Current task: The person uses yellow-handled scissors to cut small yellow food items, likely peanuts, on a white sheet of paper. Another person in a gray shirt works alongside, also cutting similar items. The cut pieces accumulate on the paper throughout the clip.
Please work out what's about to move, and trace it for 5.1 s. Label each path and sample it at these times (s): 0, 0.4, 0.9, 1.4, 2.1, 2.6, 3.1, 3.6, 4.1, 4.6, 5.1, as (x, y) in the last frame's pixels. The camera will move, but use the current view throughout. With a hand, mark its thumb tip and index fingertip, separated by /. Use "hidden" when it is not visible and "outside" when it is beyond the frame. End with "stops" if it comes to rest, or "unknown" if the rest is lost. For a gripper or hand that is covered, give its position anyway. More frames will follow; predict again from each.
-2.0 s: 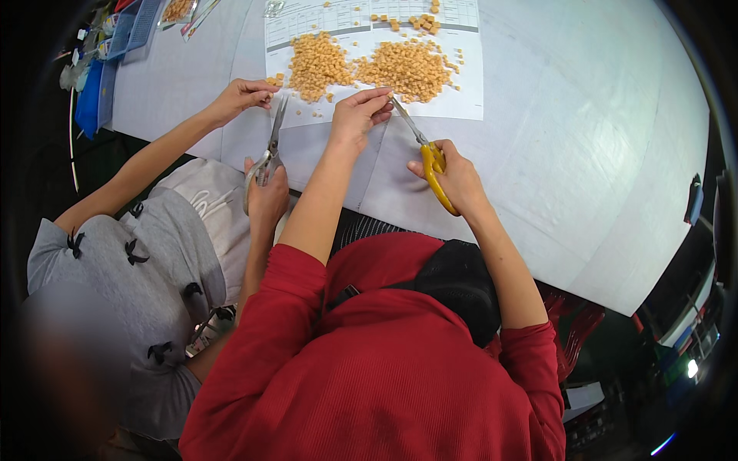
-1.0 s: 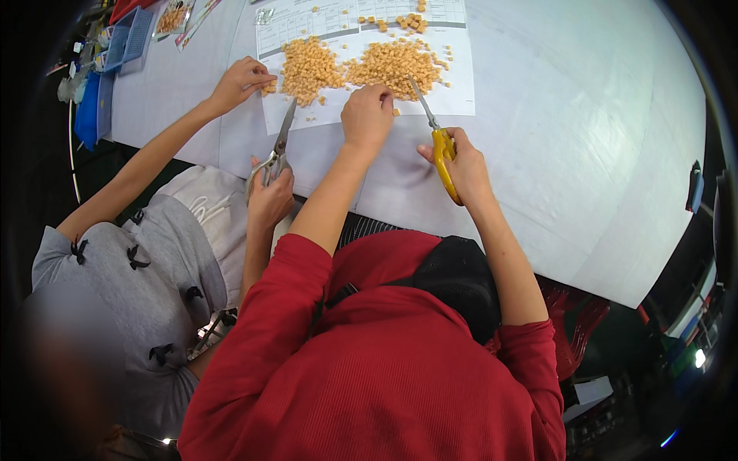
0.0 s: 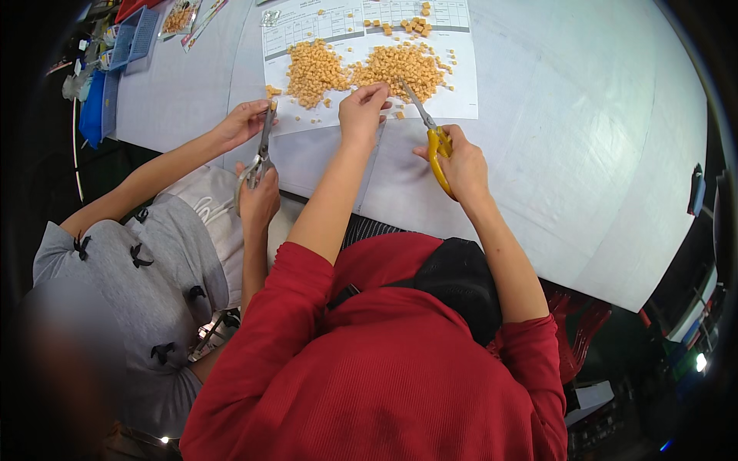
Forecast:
yellow-handled scissors: (435, 136) (443, 141) (427, 156) (424, 158) (419, 157) (436, 145) (437, 156) (437, 140) (498, 76) (524, 90) (439, 130)
small yellow food piece: (391, 92) (390, 96) (389, 102) (387, 107) (378, 104) hidden hidden hidden hidden hidden hidden
left hand: (386, 88)/(387, 89) (398, 121)/(394, 117) (381, 100)/(382, 95) (381, 106)/(380, 101) (369, 102)/(372, 97) (382, 105)/(380, 96) (389, 103)/(388, 99) (391, 83)/(384, 73) outside outside (393, 72)/(394, 67)
right hand: (413, 149)/(444, 136) (419, 151)/(451, 141) (406, 172)/(437, 154) (403, 174)/(433, 157) (401, 176)/(432, 151) (419, 162)/(449, 144) (415, 169)/(445, 154) (416, 155)/(449, 138) (482, 84)/(504, 79) (507, 94)/(523, 91) (417, 144)/(449, 127)

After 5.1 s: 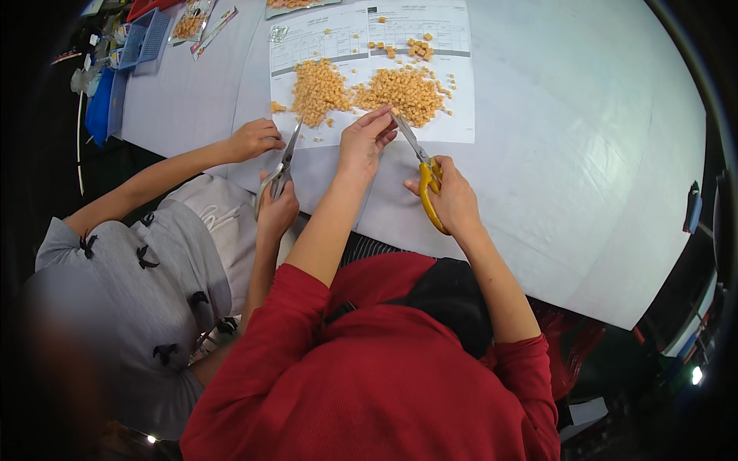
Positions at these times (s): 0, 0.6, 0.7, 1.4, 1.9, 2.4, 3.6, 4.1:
yellow-handled scissors: (427, 169) (411, 177) (411, 177) (406, 184) (407, 183) (410, 176) (429, 172) (432, 175)
small yellow food piece: (392, 111) (381, 129) (381, 131) (375, 134) (378, 134) (380, 126) hidden hidden
left hand: (387, 114)/(389, 107) (376, 132)/(377, 129) (376, 133)/(377, 131) (370, 138)/(372, 132) (376, 139)/(376, 133) (375, 130)/(378, 120) (380, 125)/(378, 127) (390, 129)/(389, 125)
right hand: (405, 183)/(436, 166) (392, 192)/(421, 178) (392, 192)/(421, 180) (387, 199)/(415, 183) (387, 197)/(416, 183) (390, 190)/(420, 176) (406, 184)/(437, 173) (412, 187)/(441, 175)

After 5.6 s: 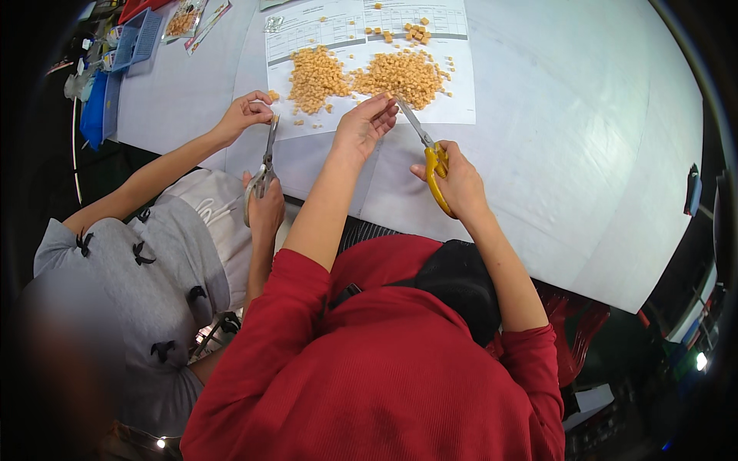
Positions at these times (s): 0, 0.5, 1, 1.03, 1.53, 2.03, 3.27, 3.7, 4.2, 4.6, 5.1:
yellow-handled scissors: (431, 152) (426, 155) (419, 160) (420, 159) (426, 155) (443, 144) (435, 162) (442, 137) (481, 99) (455, 120) (410, 168)
small yellow food piece: (393, 97) (388, 103) (386, 111) (387, 111) hidden hidden hidden hidden hidden hidden hidden
small yellow food piece: hidden hidden hidden hidden hidden hidden hidden hidden hidden (412, 55) (370, 107)
left hand: (383, 98)/(385, 96) (383, 105)/(386, 102) (382, 114)/(384, 113) (382, 114)/(384, 113) (384, 106)/(380, 95) (395, 101)/(389, 90) (392, 107)/(392, 100) (373, 53)/(372, 51) (413, 1)/outside (402, 54)/(404, 51) (363, 115)/(364, 106)
right hand: (411, 167)/(442, 150) (405, 173)/(437, 151) (402, 175)/(430, 158) (402, 175)/(430, 158) (404, 172)/(436, 154) (421, 159)/(452, 145) (413, 180)/(445, 161) (420, 152)/(452, 139) (464, 109)/(488, 104) (435, 135)/(466, 118) (388, 187)/(423, 161)

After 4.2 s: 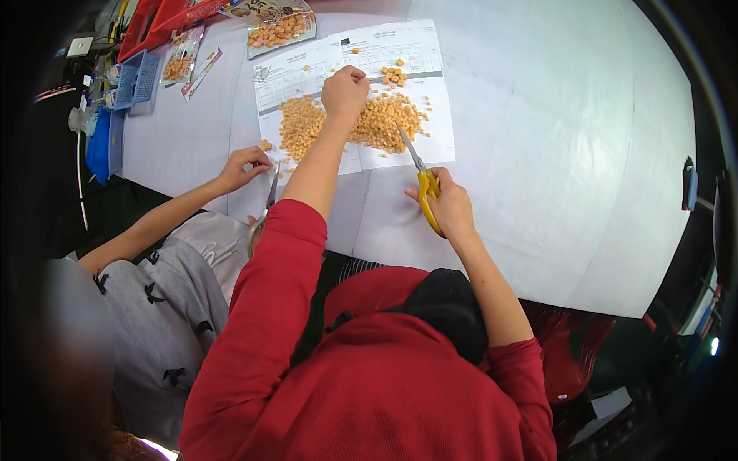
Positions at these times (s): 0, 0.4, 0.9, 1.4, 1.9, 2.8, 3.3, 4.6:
yellow-handled scissors: (423, 177) (398, 201) (364, 241) (363, 246) (372, 245) (365, 245) (369, 237) (374, 228)
small yellow food piece: hidden (362, 142) (331, 191) (335, 204) (348, 205) (337, 203) (337, 193) hidden
left hand: (366, 80)/(361, 78) (353, 144)/(356, 138) (326, 199)/(327, 188) (331, 210)/(332, 203) (341, 205)/(341, 202) (334, 206)/(337, 201) (333, 199)/(334, 192) (340, 188)/(334, 169)
right hand: (405, 191)/(433, 178) (379, 218)/(410, 196) (347, 258)/(376, 234) (347, 261)/(374, 243) (356, 258)/(384, 244) (350, 259)/(376, 242) (352, 251)/(379, 235) (357, 243)/(385, 225)

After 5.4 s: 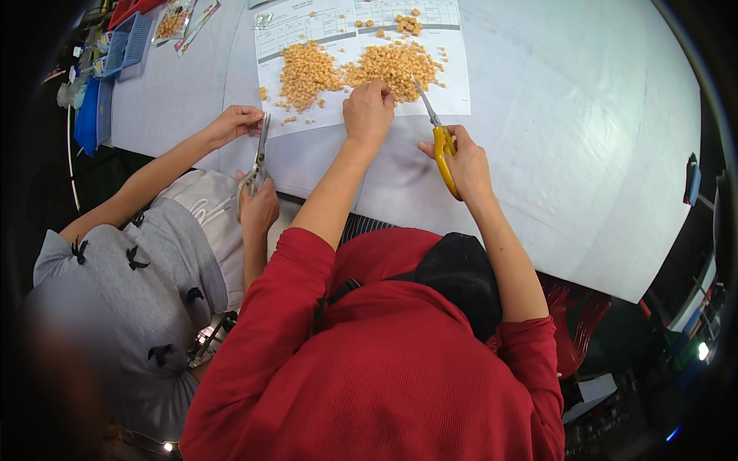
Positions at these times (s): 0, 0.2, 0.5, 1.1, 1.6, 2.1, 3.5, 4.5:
yellow-handled scissors: (439, 135) (434, 139) (420, 149) (433, 140) (445, 136) (424, 142) (415, 153) (416, 143)
left hand: (388, 96)/(384, 94) (382, 96)/(381, 92) (370, 91)/(373, 87) (371, 89)/(366, 86) (393, 87)/(390, 82) (380, 86)/(382, 83) (369, 98)/(371, 91) (372, 94)/(372, 88)
right hand: (417, 145)/(447, 137) (411, 152)/(443, 139) (399, 167)/(432, 145) (409, 153)/(444, 139) (423, 146)/(454, 135) (400, 158)/(434, 139) (393, 172)/(427, 148) (396, 158)/(428, 144)

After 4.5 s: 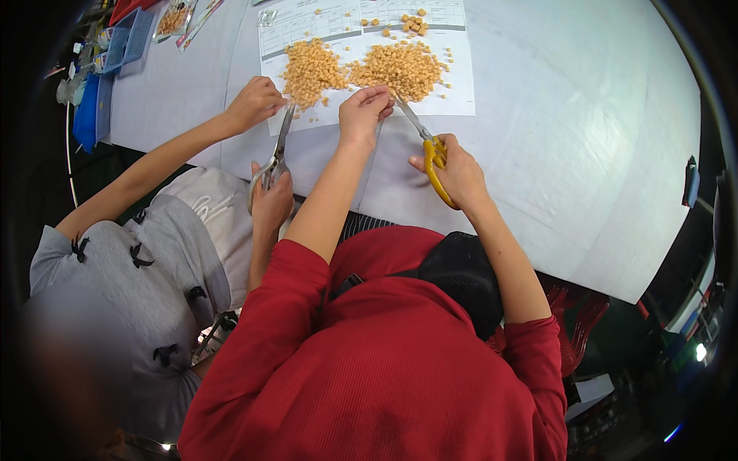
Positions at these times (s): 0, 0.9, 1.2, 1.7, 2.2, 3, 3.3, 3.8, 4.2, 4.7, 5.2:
yellow-handled scissors: (429, 145) (437, 150) (434, 149) (455, 108) (485, 91) (417, 150) (416, 151) (419, 145) (415, 152) (415, 156) (424, 145)
small yellow food piece: hidden hidden hidden hidden hidden (374, 92) (379, 101) (381, 98) (378, 102) (381, 109) (387, 95)
left hand: (386, 95)/(384, 88) (386, 102)/(383, 99) (393, 97)/(389, 90) (381, 21)/(378, 15) outside (368, 96)/(370, 89) (375, 104)/(375, 102) (376, 100)/(376, 98) (372, 104)/(373, 101) (378, 111)/(376, 108) (383, 97)/(383, 90)
right hand: (409, 160)/(440, 146) (415, 163)/(447, 149) (412, 167)/(444, 149) (434, 120)/(464, 111) (467, 101)/(491, 93) (394, 167)/(427, 146) (398, 166)/(427, 150) (400, 160)/(429, 148) (396, 168)/(426, 150) (396, 169)/(427, 154) (404, 161)/(434, 145)

